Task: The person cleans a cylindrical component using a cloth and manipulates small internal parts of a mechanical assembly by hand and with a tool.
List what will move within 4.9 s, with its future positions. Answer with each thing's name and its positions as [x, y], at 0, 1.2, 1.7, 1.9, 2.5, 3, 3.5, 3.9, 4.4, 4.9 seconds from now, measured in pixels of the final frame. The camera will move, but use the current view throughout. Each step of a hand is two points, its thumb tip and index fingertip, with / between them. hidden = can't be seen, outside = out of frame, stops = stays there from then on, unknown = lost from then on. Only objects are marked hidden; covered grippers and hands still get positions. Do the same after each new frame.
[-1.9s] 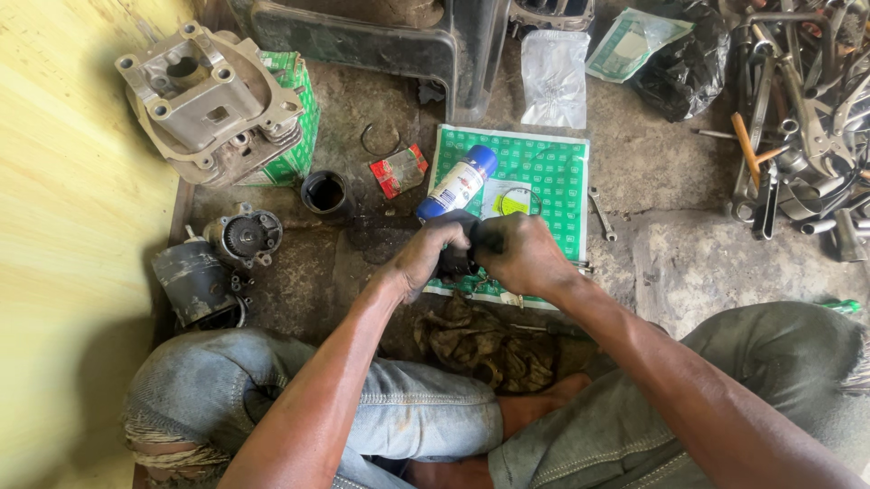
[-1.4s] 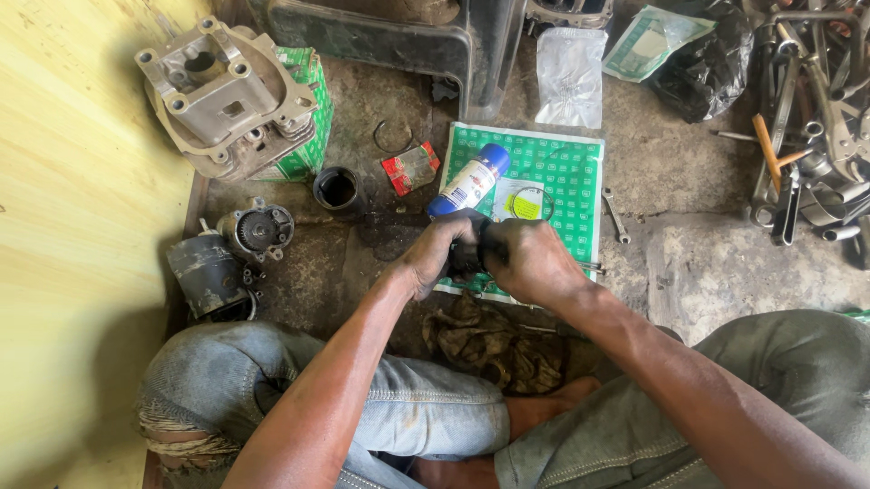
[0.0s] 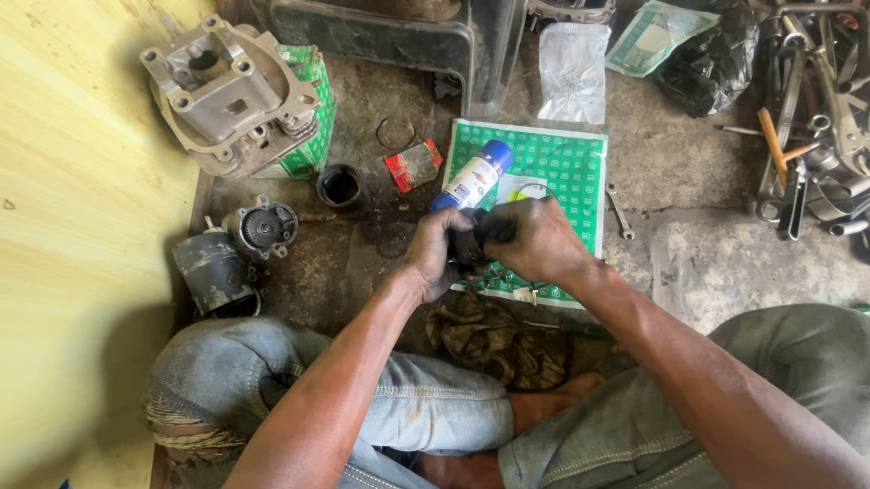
round black motor end cap with brush holder: [469, 244] [468, 248] [467, 250] [464, 239] [464, 241] [482, 213] stops
left hand: [465, 222]/[484, 224] [471, 229]/[495, 231] [466, 214]/[486, 226] [460, 207]/[481, 214] [457, 222]/[464, 217] [476, 229]/[477, 213] [461, 241]/[478, 219] [461, 243]/[482, 214] [468, 244]/[486, 209] [470, 245]/[479, 209]
right hand: [493, 246]/[485, 229] [495, 251]/[489, 242] [489, 251]/[476, 242] [500, 244]/[484, 228] [484, 238]/[476, 217] [505, 221]/[504, 189] stops

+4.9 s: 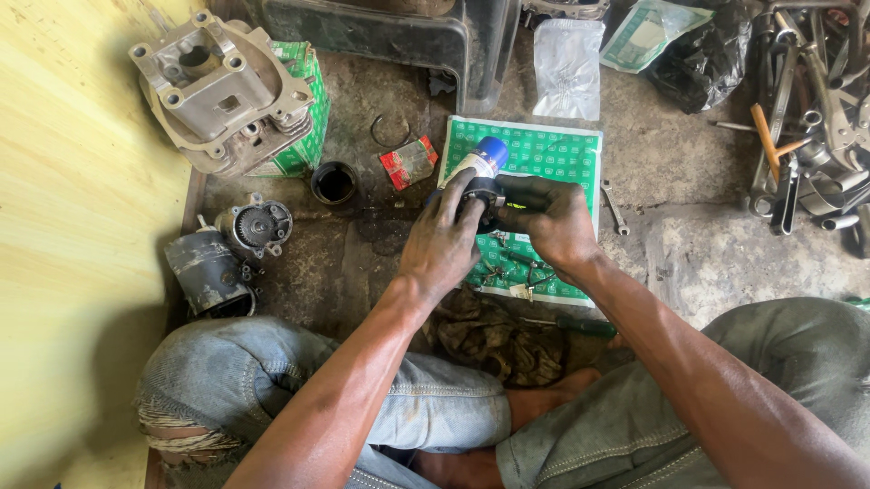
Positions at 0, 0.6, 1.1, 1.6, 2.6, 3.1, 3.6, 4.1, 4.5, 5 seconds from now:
round black motor end cap with brush holder: [483, 205] [480, 206] [480, 209] [479, 212] [482, 214] [482, 212] [478, 223] [476, 227] stops
left hand: [467, 241]/[475, 205] [471, 235]/[475, 210] [480, 231]/[475, 209] [483, 227]/[482, 217] [477, 254]/[478, 210] [481, 253]/[476, 208] [463, 258]/[469, 203] [450, 262]/[466, 223] [478, 259]/[466, 177] [479, 262]/[472, 188]
right hand: [501, 215]/[498, 181] [503, 216]/[503, 185] [500, 218]/[503, 187] [498, 213]/[504, 190] [505, 214]/[509, 195] [502, 217]/[506, 192] [500, 226]/[497, 202] [503, 237]/[504, 225] [516, 233]/[498, 220] [497, 241]/[491, 225]

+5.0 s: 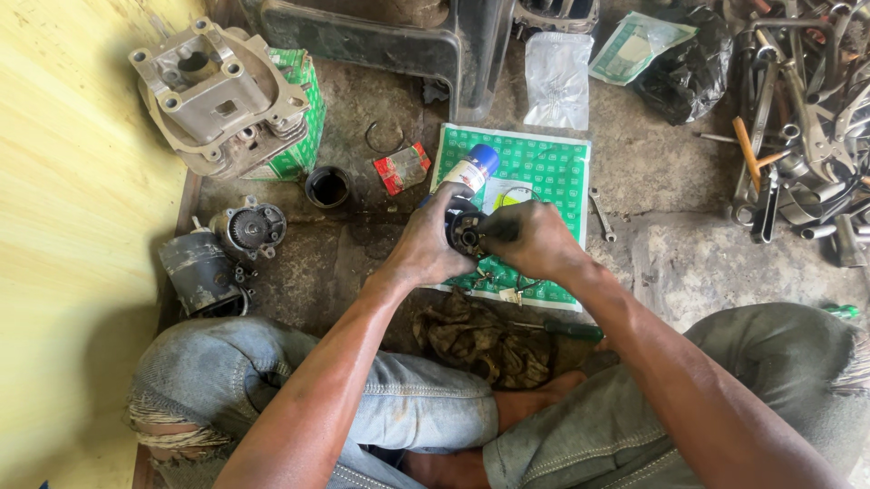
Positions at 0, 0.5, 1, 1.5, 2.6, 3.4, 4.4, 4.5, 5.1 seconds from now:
left hand: [473, 265]/[467, 194] [470, 277]/[475, 200] [468, 275]/[467, 199] [475, 280]/[472, 202] [471, 272]/[475, 216] [470, 267]/[467, 205] [482, 278]/[472, 212] [484, 277]/[476, 213] [471, 274]/[481, 218]
right hand: [490, 246]/[485, 230] [484, 257]/[472, 246] [492, 255]/[475, 246] [492, 260]/[480, 252] [482, 259]/[481, 246] [480, 254]/[472, 243] [491, 253]/[480, 242] stops

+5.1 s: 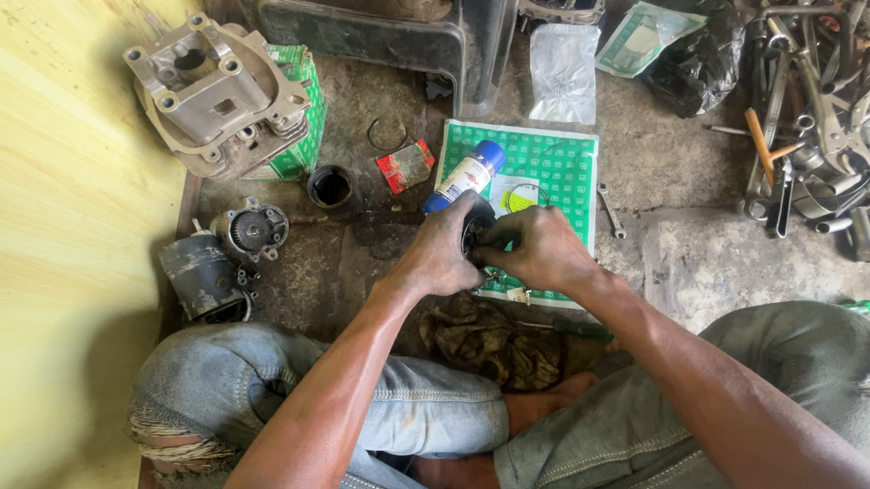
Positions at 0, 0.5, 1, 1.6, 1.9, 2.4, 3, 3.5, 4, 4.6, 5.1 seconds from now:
round black motor end cap with brush holder: [476, 239] [476, 238] [477, 235] [482, 235] [481, 236] [476, 243] [467, 236] [467, 238] [437, 237] [434, 252] [431, 265]
blue spray can with white label: [465, 179] [465, 179] [465, 179] [465, 179] [465, 179] [465, 179] [465, 179] [465, 179] [465, 179] [477, 183] [488, 181]
small green-handled screwdriver: hidden hidden hidden hidden hidden hidden hidden hidden [512, 262] [533, 245] [545, 196]
left hand: [476, 275]/[485, 216] [475, 270]/[485, 221] [476, 265]/[477, 205] [481, 270]/[482, 216] [485, 262]/[481, 211] [487, 280]/[481, 213] [484, 274]/[464, 204] [473, 276]/[479, 208] [437, 268]/[440, 216] [468, 231]/[431, 190] [484, 199]/[481, 198]
right hand: [485, 258]/[484, 242] [488, 251]/[485, 238] [482, 244]/[481, 235] [486, 247]/[482, 235] [496, 247]/[482, 234] [505, 263]/[487, 250] [529, 251]/[495, 225] [494, 266]/[478, 241] [571, 240]/[566, 216] [543, 265]/[522, 250] [534, 192]/[536, 194]

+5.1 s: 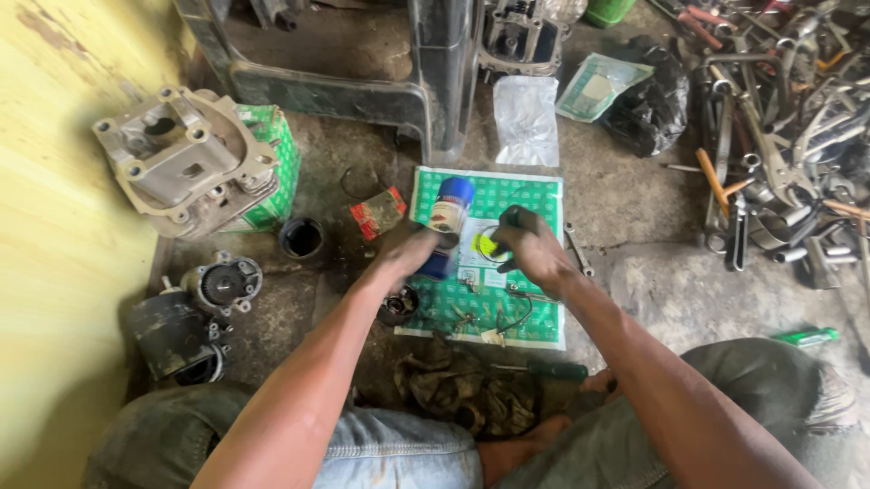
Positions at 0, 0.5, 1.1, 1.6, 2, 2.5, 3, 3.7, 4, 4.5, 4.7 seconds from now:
blue spray can with white label: [444, 225] [449, 250] [424, 239] [411, 241] [413, 243] [405, 246] [405, 248] [400, 254] [400, 255] [409, 248] [409, 248]
small green-handled screwdriver: [506, 234] [486, 224] [482, 227] [475, 232] [479, 234] [482, 232] [475, 240] stops
left hand: [448, 238]/[446, 236] [446, 268]/[462, 253] [433, 262]/[446, 241] [424, 263]/[435, 234] [422, 269]/[437, 239] [423, 251]/[431, 240] [425, 250]/[432, 245] [408, 265]/[426, 243] [407, 258]/[427, 241] [428, 229]/[437, 237] [430, 239]/[439, 240]
right hand: [493, 231]/[497, 232] [466, 220]/[478, 214] [468, 231]/[479, 219] [454, 242]/[468, 232] [464, 243]/[474, 233] [467, 235]/[483, 226] [460, 241]/[475, 235] stops

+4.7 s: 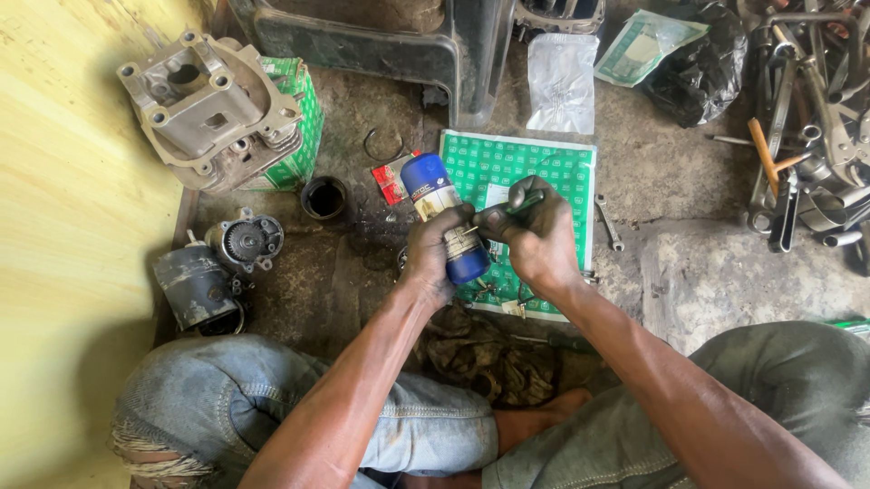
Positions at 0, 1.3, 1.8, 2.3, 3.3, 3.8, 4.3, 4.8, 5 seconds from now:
left hand: [464, 211]/[472, 213] [463, 224]/[475, 218] [449, 232]/[470, 216] [472, 215]/[474, 214] [467, 204]/[469, 208] [464, 210]/[474, 208] [460, 212]/[471, 204] stops
right hand: [495, 217]/[513, 204] [496, 222]/[513, 211] [500, 220]/[518, 207] [490, 230]/[508, 216] [489, 226]/[507, 213] [495, 230]/[511, 214] [502, 218]/[521, 210] [489, 230]/[506, 220] [508, 222]/[524, 211]

